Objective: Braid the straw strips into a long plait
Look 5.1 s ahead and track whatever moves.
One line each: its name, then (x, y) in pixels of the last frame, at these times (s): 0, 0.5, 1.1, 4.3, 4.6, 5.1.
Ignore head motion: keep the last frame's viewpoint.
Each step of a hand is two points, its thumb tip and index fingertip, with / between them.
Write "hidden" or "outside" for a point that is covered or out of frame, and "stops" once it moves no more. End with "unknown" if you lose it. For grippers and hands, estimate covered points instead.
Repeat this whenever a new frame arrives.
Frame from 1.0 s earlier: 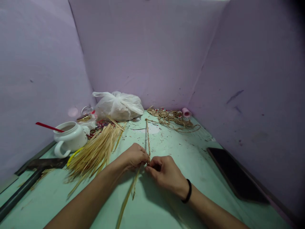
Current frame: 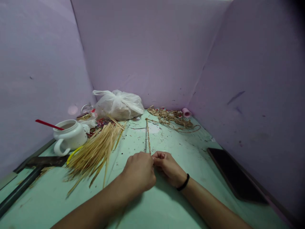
braided straw plait with loose ends: (150, 150) (151, 151) (154, 153) (158, 142) (155, 141) (163, 143)
left hand: (151, 170)/(150, 172) (153, 160)/(153, 165) (154, 161)/(154, 162) unknown
right hand: (150, 161)/(153, 162) (150, 160)/(153, 161) (160, 165)/(162, 167) (148, 120)/(149, 119) (143, 113)/(145, 115) (152, 111)/(153, 111)

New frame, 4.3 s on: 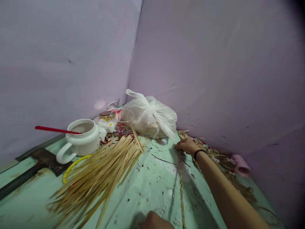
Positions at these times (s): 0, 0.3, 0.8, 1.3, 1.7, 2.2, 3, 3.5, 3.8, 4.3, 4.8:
braided straw plait with loose ends: (182, 191) (181, 194) (190, 199) (189, 197) (163, 150) (181, 144) (180, 146) (179, 144) (182, 145) (188, 151) (181, 150)
right hand: (176, 148)/(178, 148) (176, 140)/(176, 142) (188, 140)/(189, 139) (213, 147)/(212, 147) (185, 158)/(180, 159) (185, 143)/(182, 151) (186, 147)/(186, 148) (185, 147)/(184, 147) (189, 145)/(188, 147) (189, 151)/(190, 148) (184, 147)/(184, 147)

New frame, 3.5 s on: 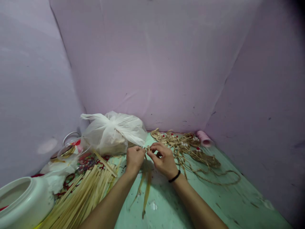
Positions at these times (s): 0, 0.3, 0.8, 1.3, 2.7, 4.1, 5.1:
braided straw plait with loose ends: (146, 151) (149, 150) (155, 154) (150, 155) (149, 156) (150, 154) (151, 153)
left hand: (143, 150)/(145, 154) (147, 153)/(147, 156) (154, 159)/(155, 162) (151, 157)/(151, 162) (148, 157)/(150, 160) (147, 158)/(147, 160) (149, 158)/(148, 159)
right hand: (150, 152)/(149, 152) (153, 148)/(154, 149) (157, 152)/(157, 150) (150, 153)/(152, 151) (149, 154)/(152, 151) (154, 157)/(152, 156) (155, 153)/(156, 153)

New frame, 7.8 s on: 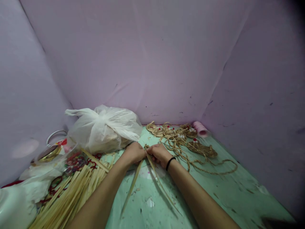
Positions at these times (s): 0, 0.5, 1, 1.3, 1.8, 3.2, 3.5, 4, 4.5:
left hand: (146, 155)/(144, 158) (147, 149)/(144, 152) (148, 151)/(143, 151) (147, 151)/(144, 153) (145, 155)/(145, 156) (146, 154)/(143, 153) (145, 156)/(143, 154) unknown

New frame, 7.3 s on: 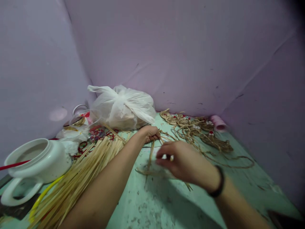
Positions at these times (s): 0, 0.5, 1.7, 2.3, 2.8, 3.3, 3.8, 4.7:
single straw strip: (155, 176) (183, 157) (174, 147) (167, 166) (160, 167) (159, 169) (156, 168) (151, 166)
right hand: (161, 160)/(161, 161) (167, 137)/(165, 139) (163, 137)/(163, 138) (161, 135)/(162, 134) (161, 137)/(164, 137) (160, 135)/(162, 138) (160, 138)/(161, 137) (162, 138)/(162, 137)

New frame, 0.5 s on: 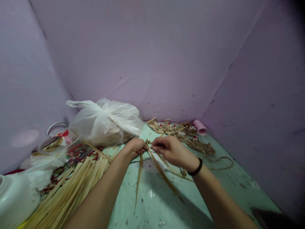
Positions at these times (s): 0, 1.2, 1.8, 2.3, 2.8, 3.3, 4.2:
single straw strip: (171, 170) (163, 158) (158, 182) (151, 183) (150, 186) (146, 186) (140, 185)
right hand: (154, 150)/(152, 153) (151, 148)/(151, 150) (150, 147)/(150, 146) (149, 150)/(152, 149) (148, 147)/(150, 150) (149, 150)/(149, 150) (150, 150)/(150, 150)

